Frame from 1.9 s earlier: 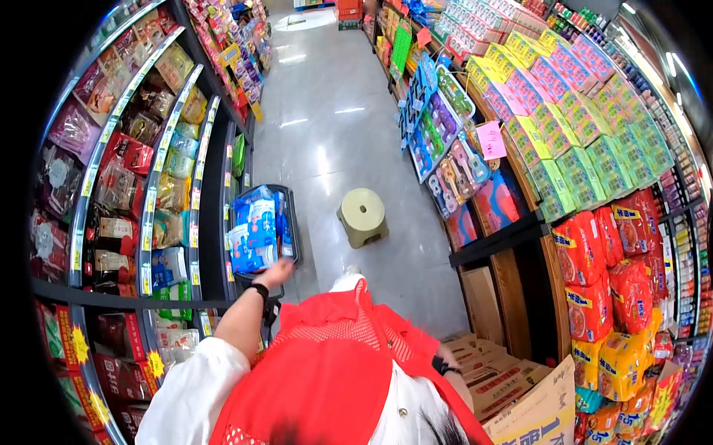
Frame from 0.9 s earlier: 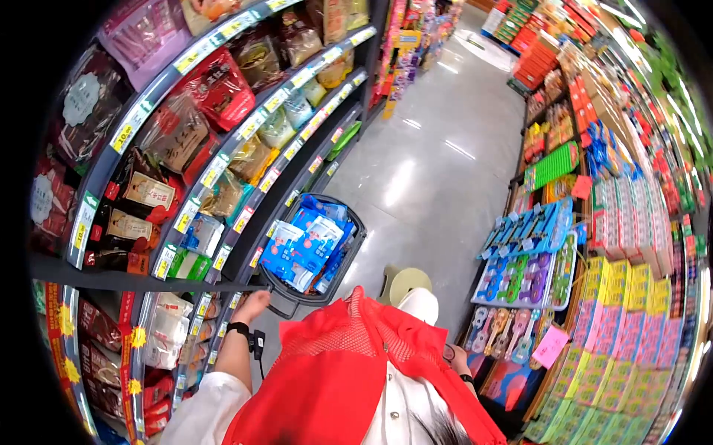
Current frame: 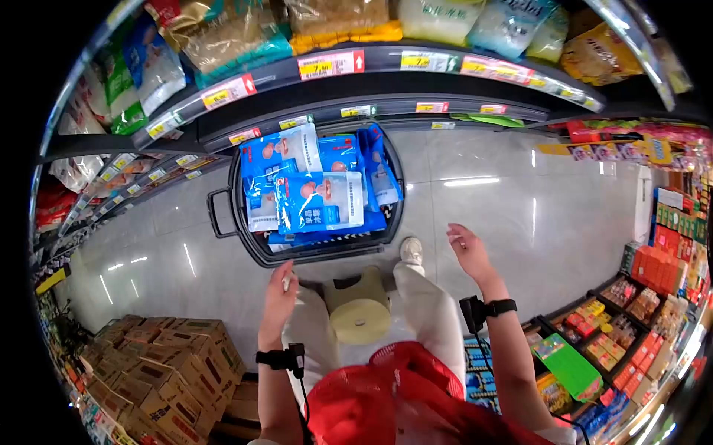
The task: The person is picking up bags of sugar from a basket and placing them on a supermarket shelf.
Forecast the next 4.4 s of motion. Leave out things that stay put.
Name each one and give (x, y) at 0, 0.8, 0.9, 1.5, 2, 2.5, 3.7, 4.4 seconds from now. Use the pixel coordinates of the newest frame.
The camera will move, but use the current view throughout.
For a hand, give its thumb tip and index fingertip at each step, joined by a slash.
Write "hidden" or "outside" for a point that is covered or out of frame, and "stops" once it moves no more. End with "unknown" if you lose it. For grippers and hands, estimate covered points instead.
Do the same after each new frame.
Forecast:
left hand: (291, 275)/(288, 261) (316, 244)/(313, 219) (317, 247)/(314, 225) (318, 251)/(312, 230) (312, 250)/(308, 233) (306, 248)/(309, 236) unknown
right hand: (451, 239)/(451, 226) (360, 213)/(372, 189) (351, 222)/(356, 200) (349, 232)/(348, 223) (351, 238)/(354, 238) (355, 240)/(352, 234) stops

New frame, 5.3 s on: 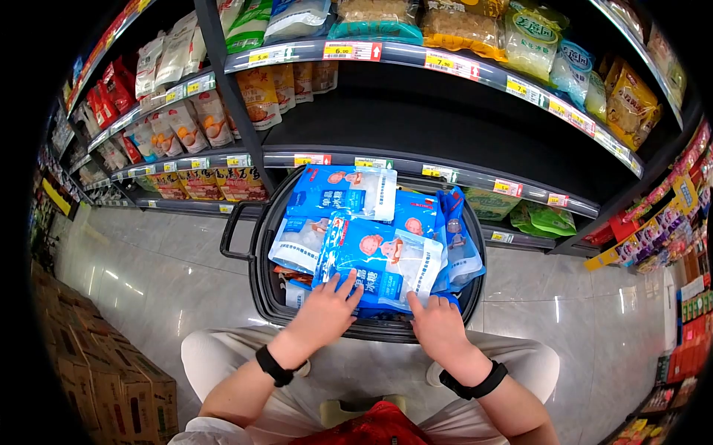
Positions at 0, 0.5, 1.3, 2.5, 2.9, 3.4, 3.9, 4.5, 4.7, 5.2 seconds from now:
blue and white bag of lump sugar: (379, 261) (379, 261) (379, 261) (379, 247) (354, 267) (381, 244) (379, 287) (388, 253) stops
left hand: (348, 312)/(355, 282) outside (353, 263)/(373, 230) (332, 250)/(336, 241) (306, 244)/(308, 239) (298, 229)/(279, 197) (343, 278)/(362, 282) (372, 278)/(372, 264) (371, 275)/(368, 261) (373, 259)/(369, 254)
right hand: (418, 318)/(414, 293) (419, 322)/(415, 293) (427, 322)/(422, 293) (420, 295)/(434, 263) (405, 282)/(417, 243) (399, 267)/(394, 271) (406, 278)/(390, 279) (392, 267)/(391, 265) (391, 263)/(391, 262) (392, 258)/(392, 258)

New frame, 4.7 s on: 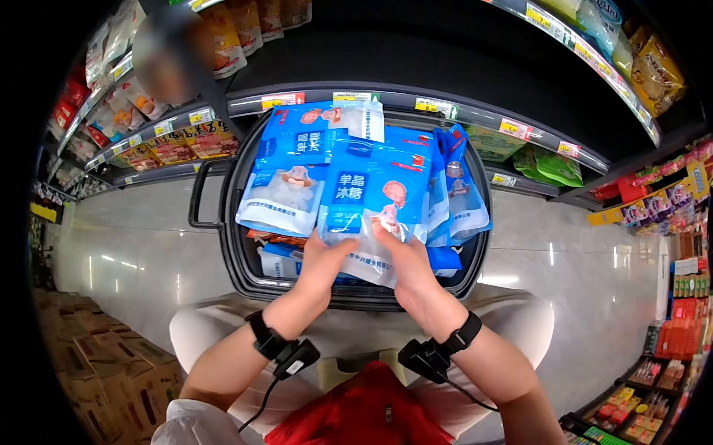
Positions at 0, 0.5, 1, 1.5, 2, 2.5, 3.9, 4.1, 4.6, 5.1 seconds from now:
left hand: (356, 239)/(352, 219) (357, 220)/(353, 211) (361, 224)/(357, 215) (361, 227)/(359, 217) (354, 233)/(353, 222) stops

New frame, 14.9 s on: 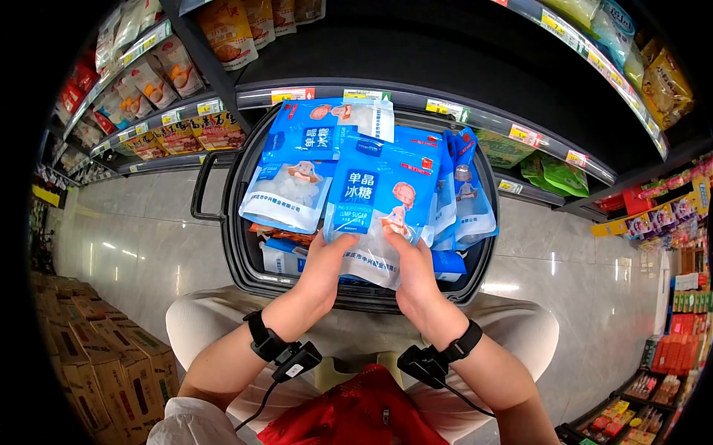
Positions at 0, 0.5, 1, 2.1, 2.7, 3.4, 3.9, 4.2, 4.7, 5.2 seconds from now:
blue and white bag of lump sugar: (381, 208) (380, 209) (380, 209) (366, 164) (340, 151) (302, 128) (309, 44) (318, 13) stops
left hand: (355, 233)/(356, 222) (355, 232)/(356, 219) (356, 232)/(356, 219) (339, 195)/(346, 179) (322, 134)/(333, 136) (274, 166)/(284, 137) (255, 65)/(264, 60) (264, 79)/(275, 73) (252, 86)/(262, 79) (258, 86)/(269, 80)
right hand: (389, 227)/(391, 219) (390, 226)/(392, 219) (389, 226)/(391, 220) (387, 182)/(380, 172) (368, 145)/(370, 145) (333, 135)/(333, 135) (344, 45)/(344, 54) outside outside outside

